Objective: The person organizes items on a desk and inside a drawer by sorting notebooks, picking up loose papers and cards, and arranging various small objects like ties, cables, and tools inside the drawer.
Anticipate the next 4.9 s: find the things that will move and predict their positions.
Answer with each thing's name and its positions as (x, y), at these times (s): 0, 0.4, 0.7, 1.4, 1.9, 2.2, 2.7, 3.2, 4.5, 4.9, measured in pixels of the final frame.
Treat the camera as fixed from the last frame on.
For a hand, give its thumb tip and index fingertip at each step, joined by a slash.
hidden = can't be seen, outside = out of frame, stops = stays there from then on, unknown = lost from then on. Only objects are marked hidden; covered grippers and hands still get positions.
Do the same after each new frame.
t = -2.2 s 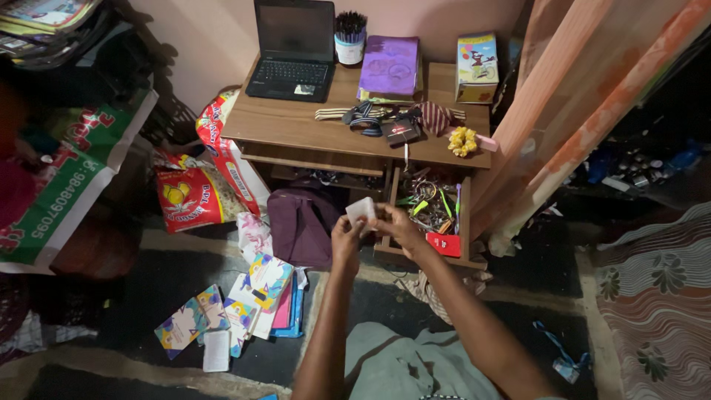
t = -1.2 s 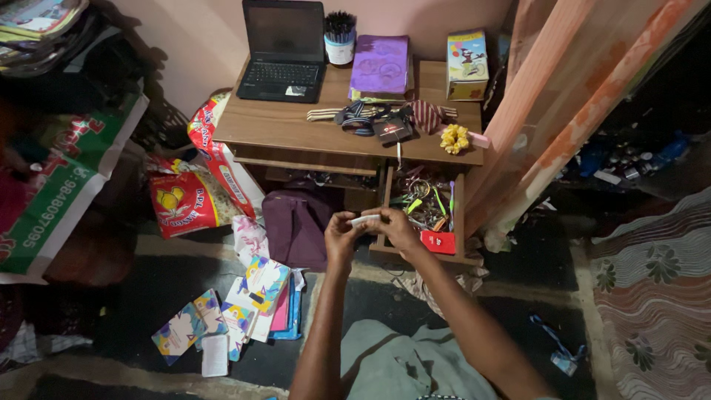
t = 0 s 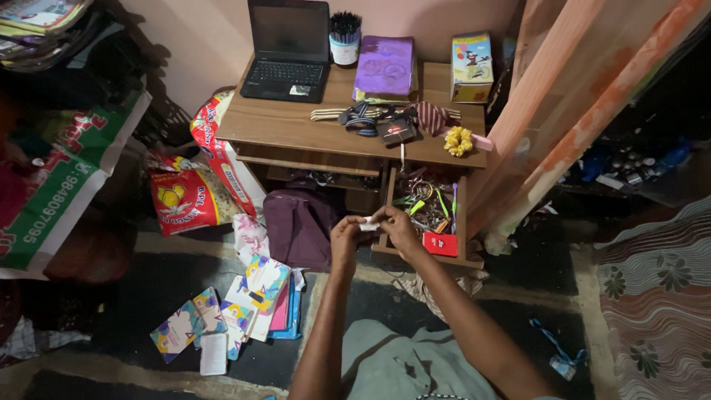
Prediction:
small white folded paper: (369, 226) (367, 222) (371, 229) (332, 244) (340, 257) (344, 264) stops
stack of red cards: (440, 244) (440, 244) (440, 244) (440, 244) (440, 244) (440, 244) (431, 238) (430, 229) (358, 247) (342, 255)
left hand: (357, 223)/(364, 220) (363, 223)/(357, 217) (366, 222)/(364, 217) (320, 231)/(308, 225) (358, 243)/(350, 233) (399, 259)/(386, 237) (397, 270)/(392, 246) (396, 266)/(395, 245) (350, 252)/(344, 253) (329, 254)/(328, 251)
right hand: (376, 224)/(372, 222) (373, 220)/(368, 214) (371, 222)/(371, 222) (390, 219)/(392, 225) (439, 226)/(439, 233) (455, 236)/(456, 240) (441, 245)/(434, 235) (427, 249)/(436, 224) (357, 264)/(360, 249) (340, 272)/(343, 255)

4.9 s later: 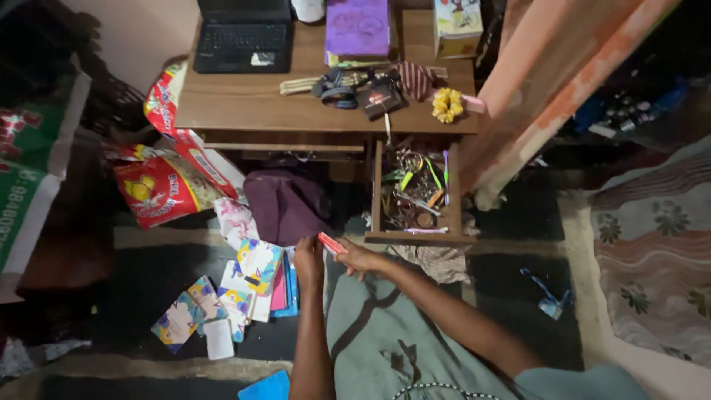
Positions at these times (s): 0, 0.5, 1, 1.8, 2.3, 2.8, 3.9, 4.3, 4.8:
stack of red cards: (332, 244) (324, 203) (294, 89) (294, 72) stops
green and purple toothbrushes: (440, 171) (440, 171) (440, 171) (440, 171) (440, 171) (440, 171) (440, 171) (433, 157) (416, 170)
left hand: (319, 241)/(317, 237) (296, 217)/(295, 215) (291, 174)/(294, 174) (287, 123)/(285, 115) (303, 120)/(298, 118) (336, 166)/(331, 155) (386, 223)/(375, 202) (384, 229)/(375, 207) (387, 229)/(376, 205)
right hand: (333, 259)/(333, 239) (328, 215)/(327, 201) (301, 95)/(306, 72) (355, 128)/(354, 121) (375, 143)/(373, 138) (432, 189)/(432, 186) (430, 178)/(427, 167) (425, 166)/(441, 153) (413, 188)/(422, 175)

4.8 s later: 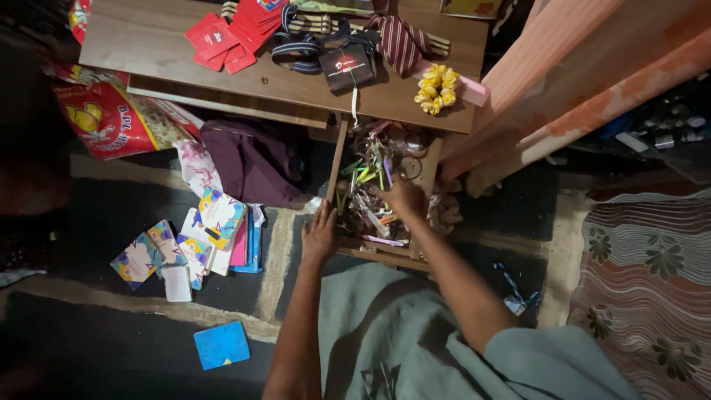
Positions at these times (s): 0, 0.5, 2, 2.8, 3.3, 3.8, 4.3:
green and purple toothbrushes: (386, 174) (398, 181) (394, 165) (323, 195) (335, 201) (332, 196) (333, 195)
tangle of cables and bangles: (374, 161) (374, 161) (374, 161) (374, 161) (366, 174) (363, 183) (374, 162)
left hand: (342, 237)/(334, 208) (340, 239)/(336, 210) (381, 198)/(363, 166) (339, 200)/(338, 199) (340, 224)/(330, 216) stops
right hand: (380, 195)/(394, 178) (395, 181)/(400, 172) (394, 160)/(389, 149) (358, 210)/(355, 206) (374, 153)/(363, 136) (378, 168)/(362, 150) (397, 192)/(376, 178)

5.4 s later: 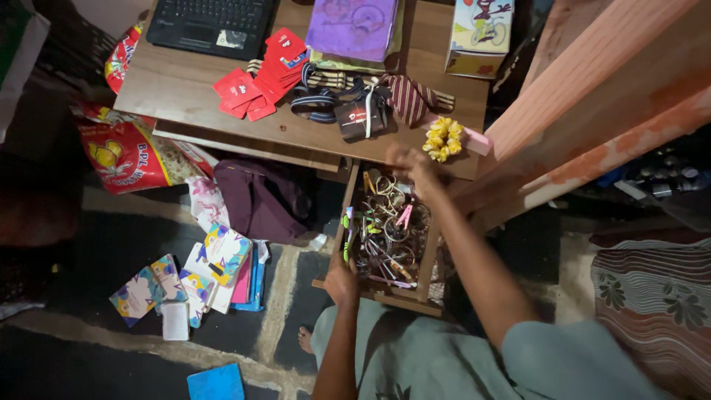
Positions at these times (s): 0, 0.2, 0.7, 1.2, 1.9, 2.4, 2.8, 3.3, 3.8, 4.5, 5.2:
tangle of cables and bangles: (387, 203) (387, 203) (392, 210) (393, 223) (393, 223) (393, 228) (386, 229) stops
orange clothes peg: hidden (374, 184) (367, 226) (369, 239) stops
right hand: (399, 161)/(397, 154) (375, 192)/(372, 167) (382, 247)/(375, 239) (381, 194)/(380, 178) (403, 197)/(404, 184) (382, 234)/(374, 218) (395, 208)/(391, 204) (383, 214)/(378, 211) (408, 200)/(409, 195) (384, 190)/(383, 186) (382, 212)/(379, 210)

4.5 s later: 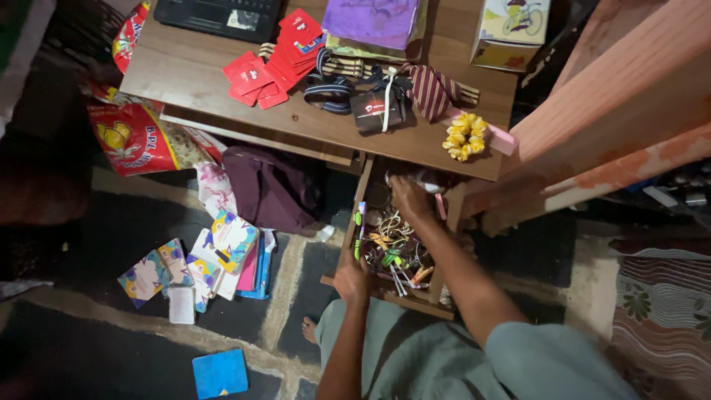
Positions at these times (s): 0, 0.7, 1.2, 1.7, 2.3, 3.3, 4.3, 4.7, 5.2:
green and purple toothbrushes: (359, 229) (360, 230) (357, 231) (356, 229) (357, 228) (356, 228) (361, 227) (334, 189) (288, 88)
blue pen: hidden hidden hidden hidden (389, 201) (389, 201) (394, 184) (404, 134) outside
pink clothes peg: (440, 207) (440, 207) (440, 207) (440, 207) hidden (401, 198) hidden hidden hidden
left hand: (364, 257)/(352, 255) (364, 257)/(351, 251) (362, 259)/(351, 257) (361, 259)/(351, 254) (361, 257)/(350, 252) (362, 256)/(354, 253) (363, 256)/(354, 252) (341, 215)/(339, 215) (295, 111)/(296, 114)
right hand: (394, 187)/(393, 182) (392, 210)/(388, 208) (379, 189)/(380, 190) (377, 209)/(370, 207) (410, 178)/(400, 167) (393, 186)/(394, 172) (398, 204)/(398, 197) (417, 141)/(420, 136) (379, 2)/outside

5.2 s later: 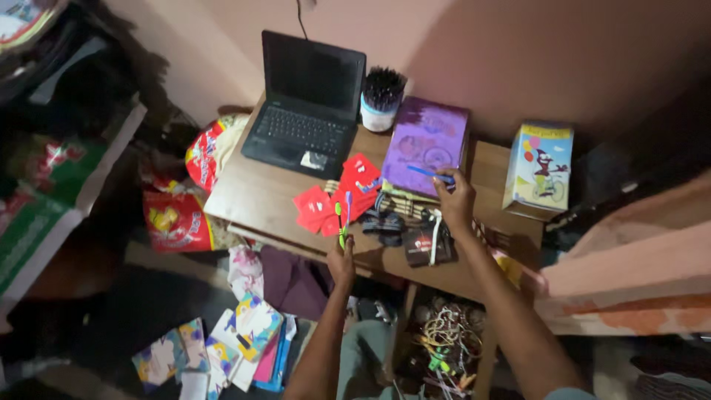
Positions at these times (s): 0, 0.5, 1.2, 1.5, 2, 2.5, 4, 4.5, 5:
green and purple toothbrushes: (343, 218) (359, 192) (363, 197) (363, 198) (364, 199) (363, 196) (350, 185) (473, 251) (478, 337)
blue pen: (430, 174) (399, 100) (392, 77) (388, 82) (390, 92) (390, 96) hidden hidden hidden
wooden desk drawer: (442, 350) (442, 350) (442, 350) (442, 350) (442, 350) (442, 350) (442, 350) (442, 350) (430, 314)
left hand: (349, 239)/(347, 239) (352, 210)/(347, 205) (354, 215)/(347, 208) (354, 217)/(347, 209) (354, 218)/(346, 212) (353, 216)/(345, 210) (346, 201)/(340, 198) (445, 279)/(446, 257) (411, 353)/(411, 335)
right hand: (435, 180)/(440, 173) (405, 102)/(408, 98) (398, 68)/(404, 74) (388, 75)/(397, 77) (384, 93)/(393, 91) (393, 92)/(395, 91) (407, 205)/(408, 202) (458, 245)/(455, 246) (470, 318)/(472, 312)

